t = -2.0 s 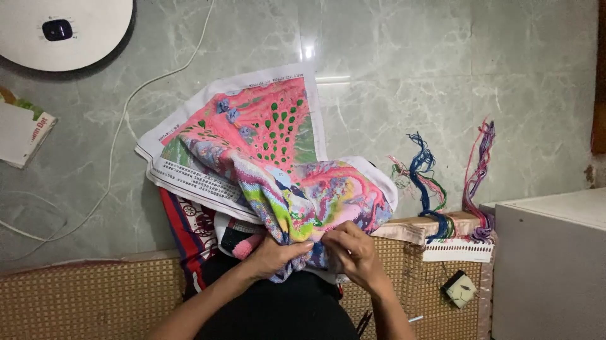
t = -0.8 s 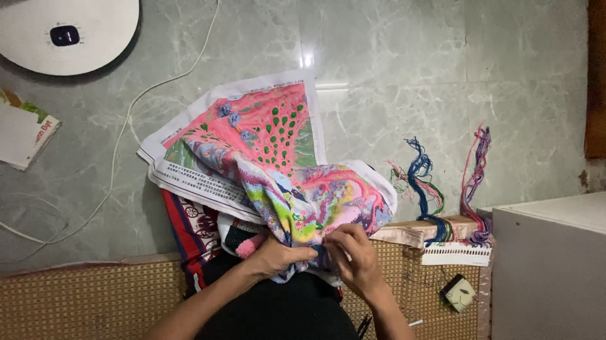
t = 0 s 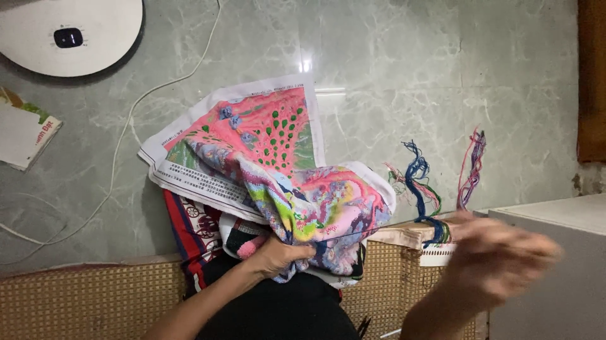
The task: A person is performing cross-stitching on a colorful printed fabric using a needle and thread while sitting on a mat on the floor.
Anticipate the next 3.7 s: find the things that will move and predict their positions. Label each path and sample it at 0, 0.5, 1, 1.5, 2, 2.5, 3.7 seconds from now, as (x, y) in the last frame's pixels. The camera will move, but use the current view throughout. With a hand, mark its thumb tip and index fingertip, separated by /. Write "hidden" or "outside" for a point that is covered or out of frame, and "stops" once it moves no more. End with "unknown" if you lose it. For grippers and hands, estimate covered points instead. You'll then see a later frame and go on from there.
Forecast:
needle with dark blue thread: (445, 220) (398, 227) (321, 244) stops
right hand: (500, 237)/(516, 238) (420, 237)/(428, 235) (327, 253)/(323, 242) (327, 253)/(323, 242) (323, 248)/(322, 237) (325, 246)/(322, 242) (324, 251)/(319, 249)

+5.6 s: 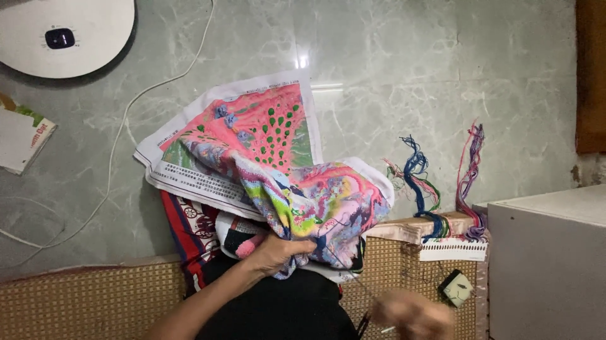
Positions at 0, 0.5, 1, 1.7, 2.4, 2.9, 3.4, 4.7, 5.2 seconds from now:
colorful printed cross-stitch fabric: (271, 178) (274, 180) (275, 182) (273, 179) (273, 179) (274, 180) (272, 179) (266, 188) (268, 192)
needle with dark blue thread: (373, 298) (361, 269) (352, 247) (321, 244) (320, 239) (318, 243) (319, 244) (305, 247) hidden
left hand: (313, 247)/(314, 230) (316, 245)/(320, 229) (312, 252)/(313, 233) (310, 252)/(310, 233) (308, 247)/(309, 229) (307, 251)/(312, 235) (308, 253)/(313, 239) (309, 257)/(314, 232) (315, 255)/(310, 243)

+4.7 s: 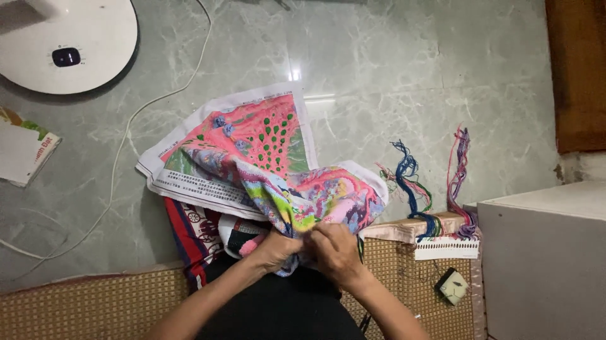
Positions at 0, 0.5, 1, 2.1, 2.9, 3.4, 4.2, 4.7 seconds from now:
colorful printed cross-stitch fabric: (269, 182) (270, 187) (272, 177) (281, 178) stops
needle with dark blue thread: (309, 234) hidden hidden (345, 230) (345, 206) (346, 208) (324, 234) (324, 232)
left hand: (312, 247)/(315, 224) (317, 246)/(311, 234) (318, 229)/(312, 215) (311, 234)/(309, 216) (307, 240)/(303, 226) (311, 235)/(307, 219) (311, 240)/(314, 226) (311, 240)/(313, 226)

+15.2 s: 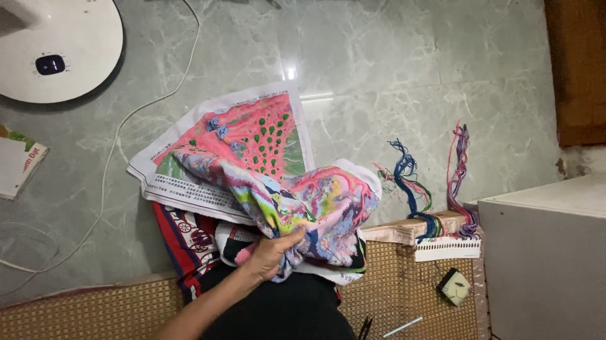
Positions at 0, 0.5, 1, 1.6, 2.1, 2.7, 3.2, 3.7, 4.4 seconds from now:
needle with dark blue thread: hidden (316, 237) (314, 246) (312, 243) (314, 240) (312, 244) (311, 245) (304, 243) (417, 148)
left hand: (302, 239)/(307, 229) (302, 256)/(306, 249) (303, 255)/(308, 237) (303, 254)/(304, 239) (302, 249)/(303, 235) (302, 250)/(307, 241) (301, 248)/(305, 239) (304, 253)/(308, 240) (303, 254)/(307, 241)
right hand: (557, 283)/(555, 279) (318, 245)/(315, 240) (322, 257)/(316, 244) (321, 254)/(314, 242) (321, 249)/(316, 239) (317, 249)/(312, 246) (316, 247)/(315, 247) (309, 249)/(307, 239) (461, 153)/(471, 149)

